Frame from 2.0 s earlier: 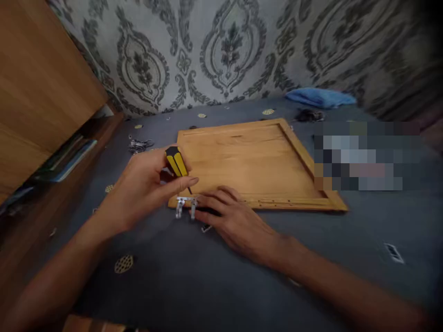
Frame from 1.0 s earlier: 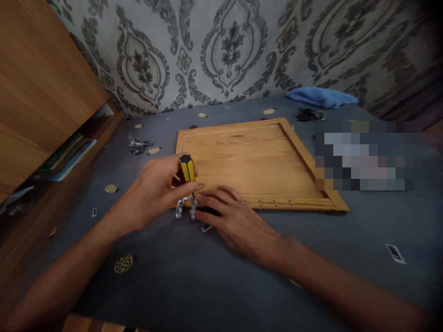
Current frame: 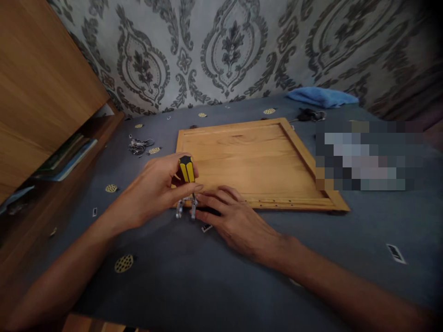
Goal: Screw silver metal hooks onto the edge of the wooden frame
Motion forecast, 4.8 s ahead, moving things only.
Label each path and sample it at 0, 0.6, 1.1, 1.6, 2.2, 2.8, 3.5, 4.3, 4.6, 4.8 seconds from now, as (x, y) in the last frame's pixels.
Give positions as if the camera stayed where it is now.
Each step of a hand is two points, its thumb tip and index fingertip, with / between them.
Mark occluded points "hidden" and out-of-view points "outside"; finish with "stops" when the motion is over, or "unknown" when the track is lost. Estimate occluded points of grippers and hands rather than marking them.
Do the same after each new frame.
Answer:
left hand: (200, 183)/(192, 184) (209, 168)/(201, 164) (213, 142)/(205, 167) (222, 135)/(206, 168) (209, 130)/(197, 164) (213, 135)/(200, 169) (218, 139)/(211, 160) (217, 142)/(215, 150) (212, 132)/(207, 146) (218, 134)/(210, 155)

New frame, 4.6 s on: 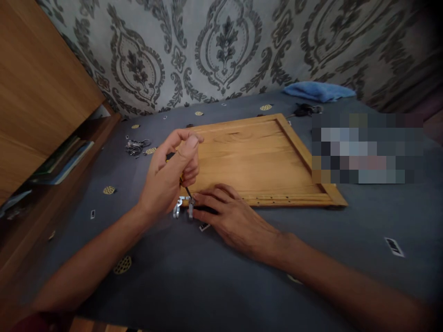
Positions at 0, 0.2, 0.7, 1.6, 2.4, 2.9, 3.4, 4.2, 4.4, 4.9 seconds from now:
yellow and black screwdriver: (181, 176) (181, 178) (182, 176) (182, 178) (179, 171) (184, 169) (183, 168) (182, 167) (183, 171) (178, 168)
left hand: (203, 131)/(200, 145) (208, 132)/(202, 154) (219, 134)/(209, 157) (220, 130)/(204, 162) (187, 174)/(189, 169) (196, 177)/(190, 170) (201, 178)/(191, 171) (198, 171)/(189, 169) (194, 177)/(184, 173) (193, 174)/(180, 169)

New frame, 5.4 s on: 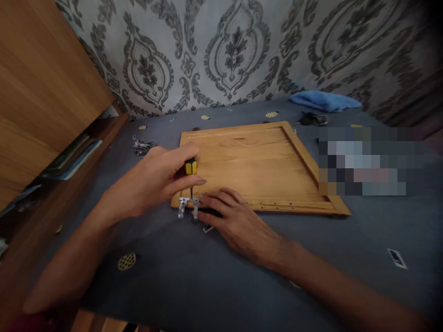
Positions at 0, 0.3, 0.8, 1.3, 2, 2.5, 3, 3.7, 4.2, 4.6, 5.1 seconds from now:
yellow and black screwdriver: (191, 172) (191, 172) (185, 158) (199, 171) stops
left hand: (200, 177)/(192, 174) (199, 177)/(193, 174) (197, 154)/(187, 156) (195, 168)/(194, 166) (175, 162)/(182, 161) (138, 165)/(147, 158) (145, 163)/(143, 160) unknown
right hand: (209, 219)/(193, 216) (210, 220)/(193, 217) (210, 219)/(192, 216) (210, 219)/(192, 216) (217, 216)/(192, 217) (218, 216)/(192, 216) (215, 215)/(193, 217) (205, 224)/(192, 218) (207, 221)/(193, 218) stops

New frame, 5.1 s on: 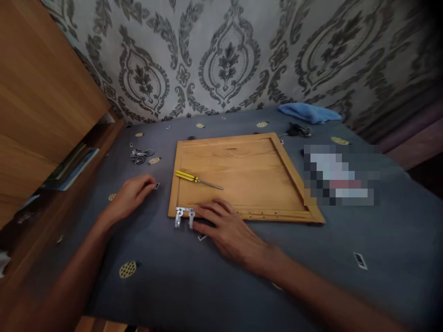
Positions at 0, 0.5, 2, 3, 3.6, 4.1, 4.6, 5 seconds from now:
yellow and black screwdriver: (195, 179) (195, 179) (195, 179) (195, 179) (195, 179) (195, 183) (193, 186) (190, 190)
left hand: (157, 185)/(155, 189) (188, 206)/(187, 213) (194, 211)/(193, 215) (184, 206)/(194, 216) (180, 189)/(190, 190) (183, 180)/(191, 178) unknown

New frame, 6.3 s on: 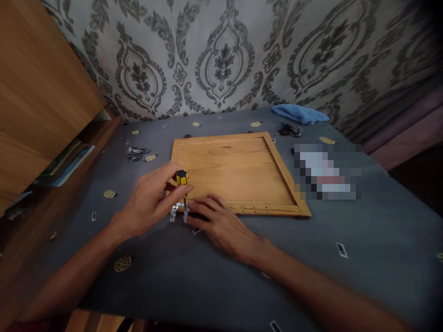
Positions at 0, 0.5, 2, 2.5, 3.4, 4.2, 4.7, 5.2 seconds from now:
yellow and black screwdriver: (183, 183) (181, 182) (185, 186) (176, 187) (172, 187) (174, 189) stops
left hand: (187, 183)/(185, 185) (188, 182)/(186, 184) (188, 189)/(191, 175) (181, 190)/(184, 174) (177, 188)/(180, 175) (177, 192)/(181, 180) (178, 191)/(179, 173) (175, 191)/(176, 172)

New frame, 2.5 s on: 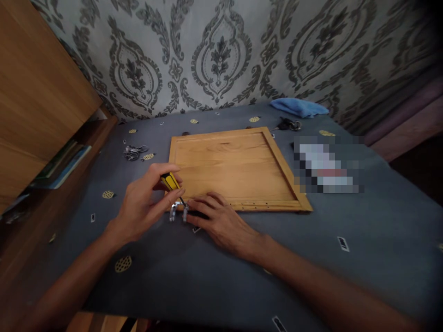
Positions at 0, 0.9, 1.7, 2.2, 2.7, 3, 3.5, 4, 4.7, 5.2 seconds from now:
left hand: (179, 189)/(182, 172) (175, 187)/(178, 174) (175, 191)/(178, 179) (176, 190)/(176, 171) (173, 190)/(174, 171) (179, 189)/(180, 169) (175, 189)/(176, 166) (174, 194)/(173, 168) (173, 188)/(170, 159) (173, 190)/(170, 164)

